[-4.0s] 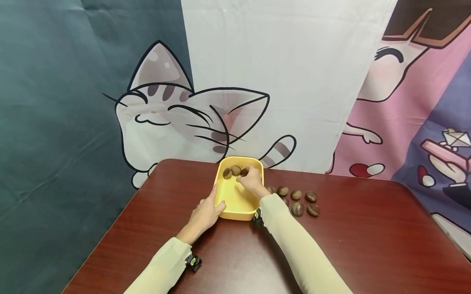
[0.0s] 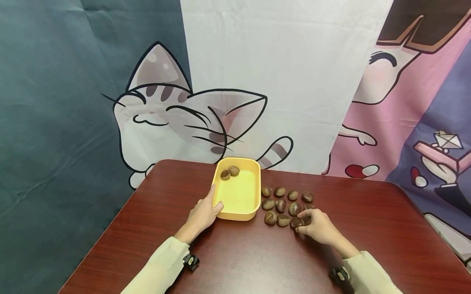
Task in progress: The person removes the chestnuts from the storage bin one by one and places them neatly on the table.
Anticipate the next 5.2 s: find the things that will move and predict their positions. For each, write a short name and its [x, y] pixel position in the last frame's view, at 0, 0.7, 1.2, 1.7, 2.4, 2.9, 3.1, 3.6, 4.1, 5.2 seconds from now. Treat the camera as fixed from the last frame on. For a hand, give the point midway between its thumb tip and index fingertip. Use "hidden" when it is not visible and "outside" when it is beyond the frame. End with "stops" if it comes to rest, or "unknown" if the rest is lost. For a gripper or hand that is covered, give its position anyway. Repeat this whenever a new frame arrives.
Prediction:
brown chestnut: [234, 171] [234, 171] [234, 171] [234, 171] [234, 171] [234, 171] [234, 171] [233, 169] [226, 173] [225, 179]
right hand: [298, 226] [294, 218] [261, 190] [239, 167] [236, 153] [236, 150] [236, 157] [231, 172] [226, 175] [220, 182]

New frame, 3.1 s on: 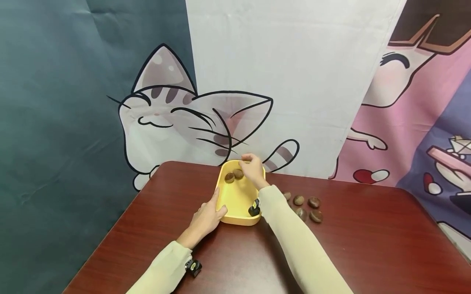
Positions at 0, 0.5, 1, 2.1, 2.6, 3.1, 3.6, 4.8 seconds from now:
brown chestnut: [238, 174] [238, 172] [230, 176] [229, 182] [230, 173] [231, 165] [258, 174] [320, 230]
right hand: [240, 159] [236, 174] [230, 178] [224, 185] [225, 175] [226, 166] [253, 176] [317, 231]

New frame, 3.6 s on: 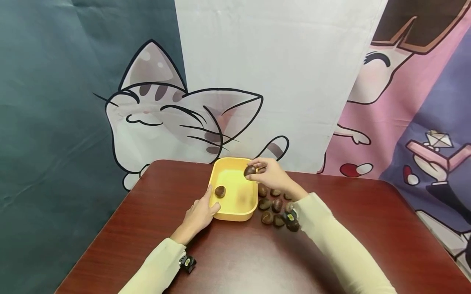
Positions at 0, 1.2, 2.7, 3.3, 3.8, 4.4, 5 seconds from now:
brown chestnut: [250, 171] [309, 222] stops
brown chestnut: [220, 192] [220, 192] [220, 192] [220, 192] [219, 191] [220, 191] [259, 187]
right hand: [245, 172] [306, 223] [293, 200] [224, 181] [218, 189] [218, 194] [256, 190]

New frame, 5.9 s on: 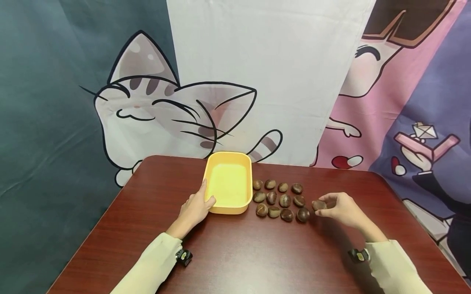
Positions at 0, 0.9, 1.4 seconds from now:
brown chestnut: [319, 206] [320, 216] hidden
left hand: [208, 188] [208, 187] [232, 184]
right hand: [317, 209] [320, 218] [306, 197]

